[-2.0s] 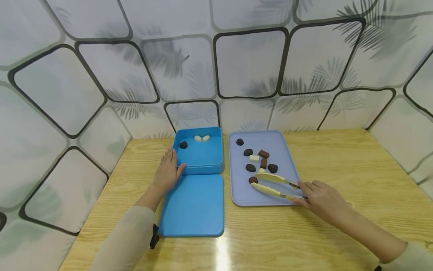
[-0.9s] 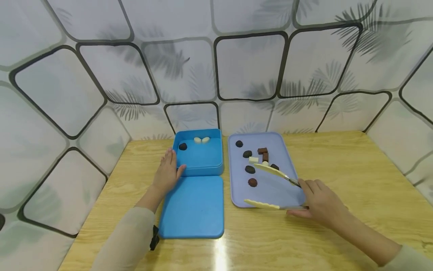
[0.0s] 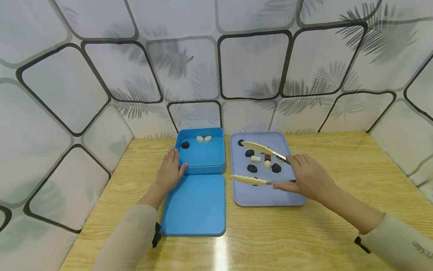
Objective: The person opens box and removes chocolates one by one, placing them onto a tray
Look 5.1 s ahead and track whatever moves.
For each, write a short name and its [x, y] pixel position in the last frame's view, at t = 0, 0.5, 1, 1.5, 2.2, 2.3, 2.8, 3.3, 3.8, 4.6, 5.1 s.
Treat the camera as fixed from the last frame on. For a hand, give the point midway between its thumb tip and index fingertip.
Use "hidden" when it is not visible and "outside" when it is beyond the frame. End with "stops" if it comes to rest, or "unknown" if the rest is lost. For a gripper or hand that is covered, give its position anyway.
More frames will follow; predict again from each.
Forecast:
cream-tipped metal tongs: [265, 182] [248, 165] [236, 154] [216, 148] [201, 149] [200, 150] [196, 150] [196, 149] [197, 149] [201, 150] [209, 151]
right hand: [281, 173] [265, 158] [254, 148] [231, 142] [214, 147] [212, 148] [207, 150] [207, 149] [210, 149] [215, 149] [223, 148]

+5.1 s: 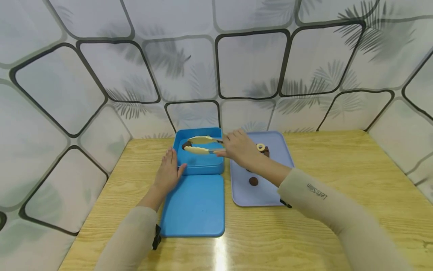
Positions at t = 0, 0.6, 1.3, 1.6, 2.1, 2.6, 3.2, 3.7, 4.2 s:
cream-tipped metal tongs: [208, 151] [229, 159] [259, 158] [263, 160] [264, 162] [263, 166] [260, 164] [248, 157] [227, 155]
dark chocolate piece: [187, 145] [204, 151] [233, 149] [239, 151] [242, 156] [242, 165] stops
right hand: [222, 149] [245, 157] [276, 157] [280, 159] [280, 163] [281, 165] [275, 159] [265, 151] [240, 147]

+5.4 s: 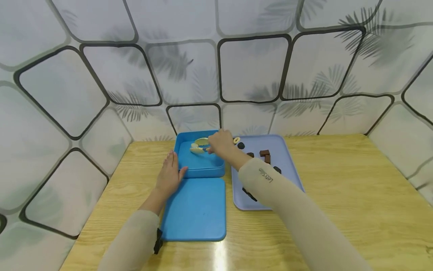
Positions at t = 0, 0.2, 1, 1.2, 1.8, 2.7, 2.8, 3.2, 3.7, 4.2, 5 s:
cream-tipped metal tongs: [203, 151] [203, 151] [206, 154] [206, 153] [216, 150] [251, 162] [256, 165] [273, 171] [288, 177] [289, 182] [285, 192]
oval white chocolate: [194, 145] [193, 148] [191, 150] [190, 149] [194, 144] [225, 154] [230, 157] [247, 163] [263, 168] [264, 175] [265, 180]
right hand: [212, 151] [214, 153] [220, 156] [220, 154] [228, 149] [268, 163] [272, 165] [290, 171] [305, 178] [304, 184] [302, 183]

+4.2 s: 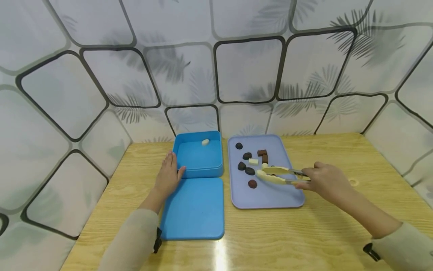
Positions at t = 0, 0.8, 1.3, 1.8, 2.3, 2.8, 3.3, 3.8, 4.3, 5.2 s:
cream-tipped metal tongs: [285, 181] [281, 190] [276, 180] [263, 170] [250, 167] [234, 166] [223, 163] [208, 160] [203, 149] [208, 151]
right hand: [299, 182] [297, 181] [294, 176] [278, 164] [267, 160] [248, 154] [237, 154] [220, 159] [208, 148] [217, 154]

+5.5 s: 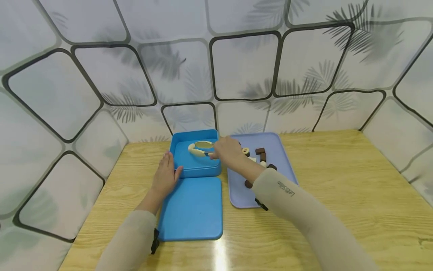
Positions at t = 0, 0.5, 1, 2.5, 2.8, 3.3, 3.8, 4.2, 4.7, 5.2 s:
cream-tipped metal tongs: [204, 154] [207, 153] [218, 155] [290, 163] [294, 162] [293, 165] [299, 162] [315, 157] [321, 158] [322, 162]
oval white chocolate: [191, 147] [190, 145] [196, 144] [266, 151] [271, 153] [273, 157] stops
right hand: [216, 157] [221, 158] [234, 157] [310, 168] [314, 169] [311, 170] [318, 166] [335, 165] [342, 166] [338, 176]

